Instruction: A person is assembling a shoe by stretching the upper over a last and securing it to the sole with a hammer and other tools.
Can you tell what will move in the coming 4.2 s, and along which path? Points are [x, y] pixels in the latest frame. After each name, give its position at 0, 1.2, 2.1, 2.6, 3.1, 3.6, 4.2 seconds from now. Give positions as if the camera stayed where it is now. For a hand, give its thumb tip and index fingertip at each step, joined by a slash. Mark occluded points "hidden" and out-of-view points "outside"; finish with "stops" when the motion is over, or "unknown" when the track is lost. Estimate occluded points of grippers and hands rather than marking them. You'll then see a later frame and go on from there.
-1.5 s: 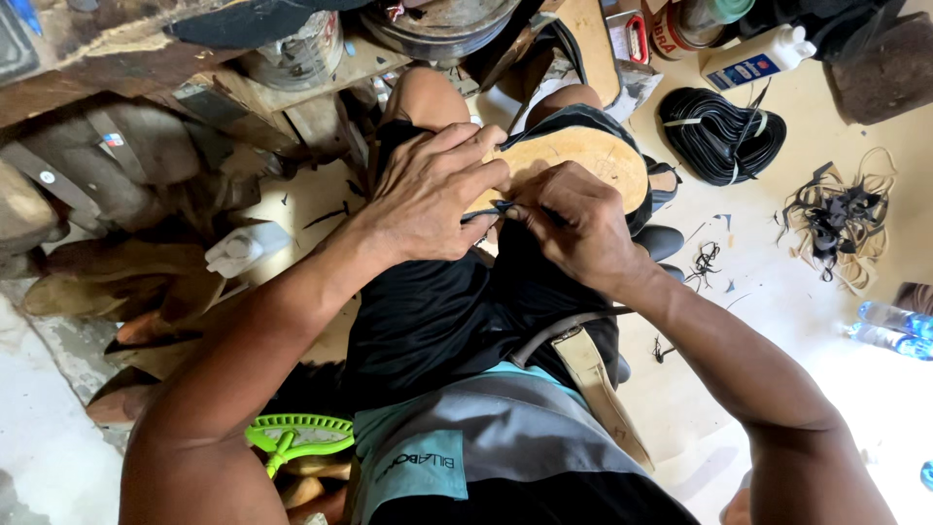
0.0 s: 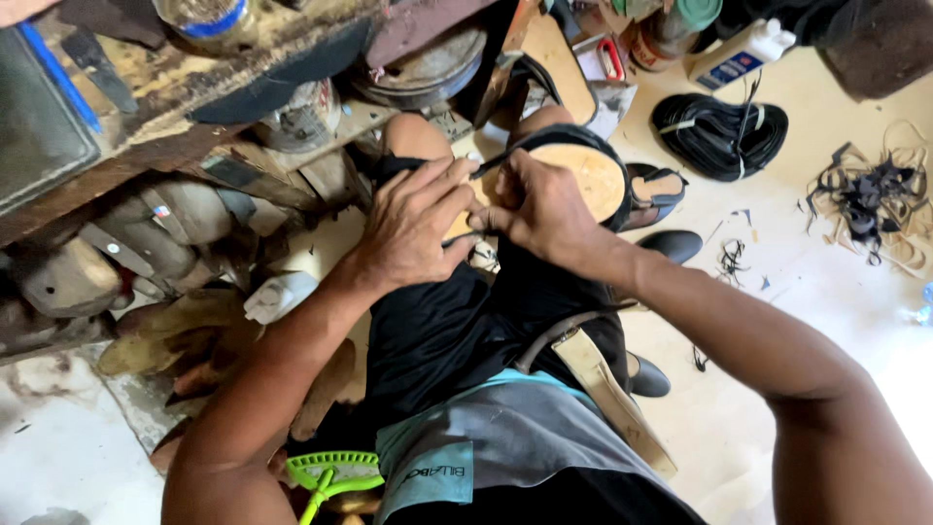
black leather shoe on a wooden last: [536, 187] [519, 190] [516, 180] [515, 189] [516, 199] [523, 204] [526, 194]
left hand: [471, 235]/[467, 211] [469, 232]/[473, 206] [468, 226]/[469, 205] [469, 233]/[470, 212] [469, 244]/[460, 184] [470, 244]/[464, 200] [448, 207]/[463, 187]
right hand: [476, 220]/[512, 190] [490, 167]/[489, 174] [471, 161]/[479, 174] [468, 174]/[466, 179] [471, 222]/[466, 191] [460, 287]/[469, 198] [598, 402]/[609, 378]

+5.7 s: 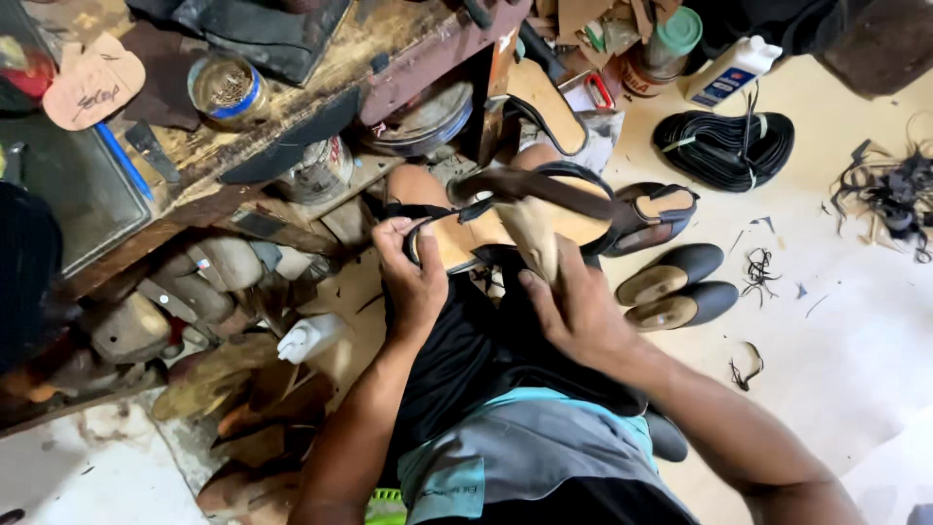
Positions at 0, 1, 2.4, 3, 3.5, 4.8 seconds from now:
black leather shoe on a wooden last: [507, 222] [519, 238] [503, 223] [460, 240] [346, 243] [521, 154]
cobbler's hammer with wooden handle: [536, 233] [597, 388] stops
black lasting pincers: [475, 12] [475, 12] [475, 12] [475, 12] outside [566, 192]
left hand: [420, 229]/[409, 225] [451, 284]/[435, 281] [472, 243]/[464, 225] [496, 243]/[496, 200] [340, 245]/[312, 187] [518, 170]/[533, 107]
right hand: [518, 277]/[535, 258] [607, 207]/[604, 207] [586, 208]/[598, 208] [520, 217]/[545, 232] [447, 24]/outside [549, 203]/[542, 236]

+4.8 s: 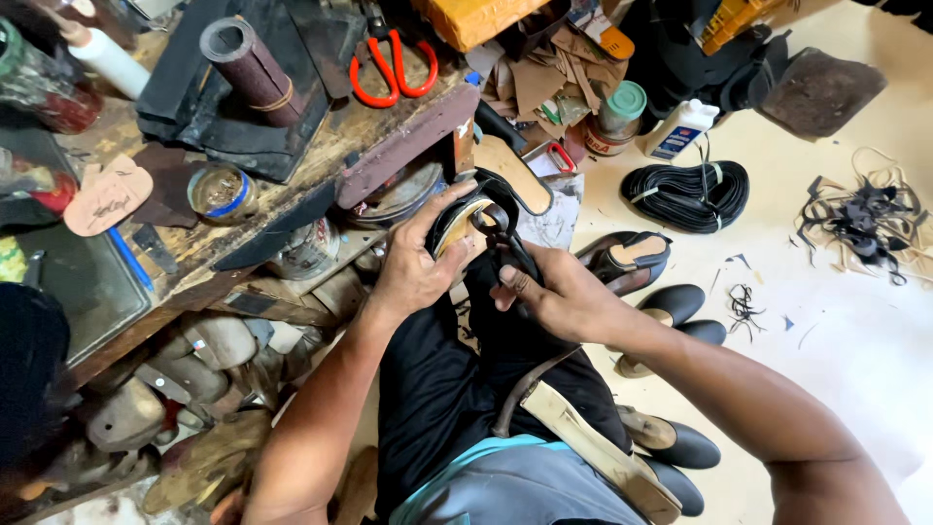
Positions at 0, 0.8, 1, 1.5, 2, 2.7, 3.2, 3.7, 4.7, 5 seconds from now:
black leather shoe on a wooden last: [469, 226] [481, 262] [482, 257] [474, 287] [467, 302] [454, 303] [445, 298] [470, 294] [487, 307] [490, 310]
cobbler's hammer with wooden handle: [580, 435] [580, 435] [580, 435] [580, 435] [580, 435] [580, 435] [580, 435] [638, 380] [654, 298] [617, 276]
black lasting pincers: [513, 254] [519, 277] [513, 275] [502, 274] [497, 290] [428, 117] [420, 99] stops
left hand: [469, 239]/[473, 188] [488, 253]/[506, 220] [487, 249]/[504, 211] [471, 276]/[467, 223] [461, 261]/[462, 246] [447, 255]/[454, 244] [437, 290]/[425, 261] [486, 262]/[479, 251] [501, 278]/[478, 277] [504, 277]/[478, 274]
right hand: [498, 265]/[497, 293] [510, 292]/[514, 296] [506, 284]/[501, 280] [497, 293]/[503, 299] [498, 297]/[517, 322] [449, 161]/[441, 145] [513, 327]/[512, 324] [620, 391]/[608, 342] [608, 318]/[606, 317] [597, 304]/[609, 288]

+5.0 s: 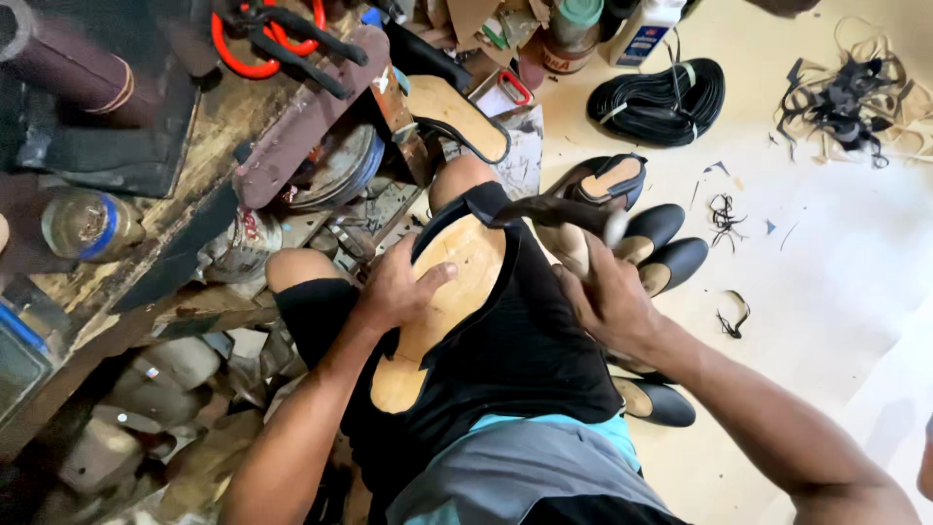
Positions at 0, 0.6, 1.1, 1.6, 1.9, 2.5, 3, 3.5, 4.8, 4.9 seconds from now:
black leather shoe on a wooden last: [449, 292] [444, 297] [424, 332] [366, 345] [374, 358] [359, 374] [368, 371] [333, 425] [426, 470] [417, 457]
cobbler's hammer with wooden handle: [576, 245] [567, 421] [556, 420] [541, 419] stops
left hand: [458, 255]/[430, 253] [444, 290]/[436, 264] [361, 316]/[372, 289] [324, 362]/[348, 319] [339, 373]/[359, 334] [301, 376]/[300, 358] [296, 370]/[302, 372] [252, 408]/[259, 408] outside [420, 519]/[432, 510]
right hand: [559, 274]/[571, 253] [558, 418]/[590, 418] [484, 443]/[454, 363] [480, 424]/[457, 376] [502, 407]/[485, 373] [382, 318]/[374, 299] [393, 304]/[399, 300] [354, 356]/[369, 343] [452, 457]/[432, 434] [451, 423]/[418, 385]

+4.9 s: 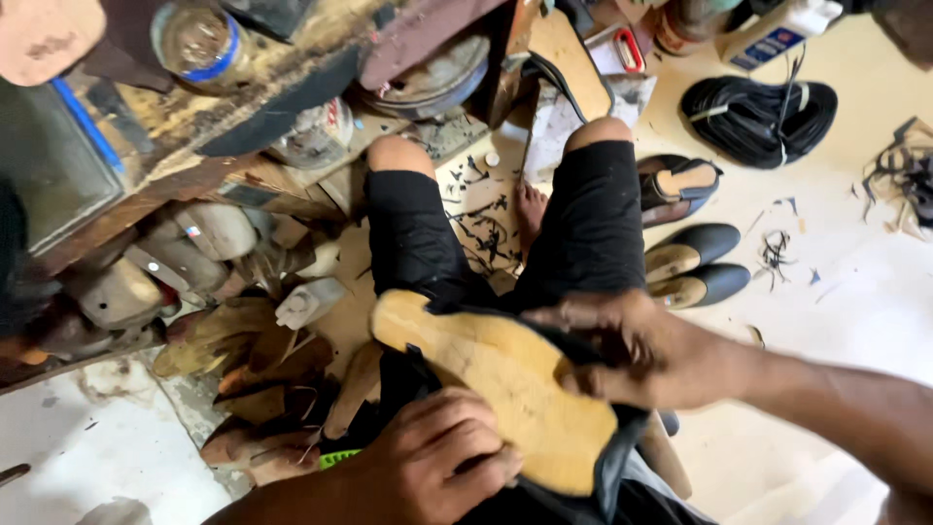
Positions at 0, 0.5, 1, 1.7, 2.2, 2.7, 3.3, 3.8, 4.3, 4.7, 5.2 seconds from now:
black leather shoe on a wooden last: [510, 394] [469, 191] [498, 191] [482, 169] [481, 170] [494, 172] [484, 179] [484, 178] [494, 178] [497, 181] [505, 155]
black lasting pincers: outside outside outside outside outside [567, 200] [549, 187] [556, 193] [557, 198] [592, 223] [551, 182]
left hand: [510, 455]/[517, 449] [562, 173]/[559, 180] [512, 203]/[498, 140] [518, 173]/[511, 121] [497, 170]/[505, 121] [528, 169]/[549, 118] [511, 170]/[534, 124] [513, 174]/[537, 126] [545, 156]/[545, 124] [534, 161]/[545, 119] [511, 173]/[514, 124]
right hand: [557, 370]/[517, 322] [533, 140]/[510, 134] [549, 161]/[537, 153] [526, 152]/[531, 112] outside [553, 209]/[558, 234] [544, 214]/[558, 220] [554, 216]/[560, 211] [553, 216]/[564, 213] [583, 243]/[586, 223] [548, 200]/[562, 193]

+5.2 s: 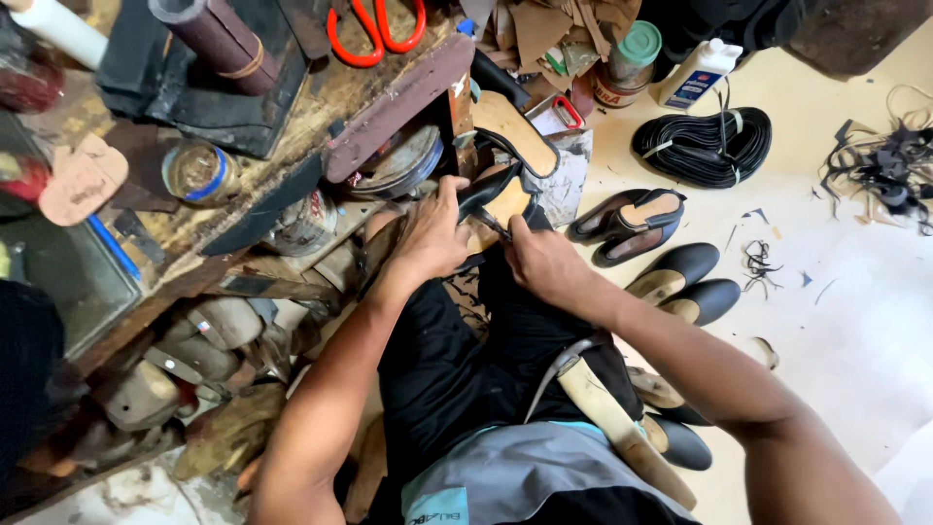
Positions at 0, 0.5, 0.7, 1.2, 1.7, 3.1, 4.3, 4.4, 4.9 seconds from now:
black leather shoe on a wooden last: [464, 216] [449, 207] [379, 217] [380, 276] [394, 288] stops
black lasting pincers: [501, 230] [566, 211] [461, 175] [374, 230] [386, 237] [407, 341] [405, 342] [404, 337] [400, 332]
left hand: [471, 230]/[466, 190] [466, 176]/[454, 128] [365, 205]/[340, 186] [334, 295]/[319, 249] [364, 305]/[347, 266] [365, 330]/[369, 290] [375, 302]/[372, 271] [371, 302]/[371, 271] [358, 335]/[363, 278]
right hand: [509, 247]/[521, 239] [516, 237]/[546, 206] [408, 237]/[436, 170] [371, 272]/[376, 219] [387, 295]/[395, 235] [396, 346]/[416, 383] [412, 355]/[419, 354] [417, 351]/[426, 348] [416, 345]/[417, 328]

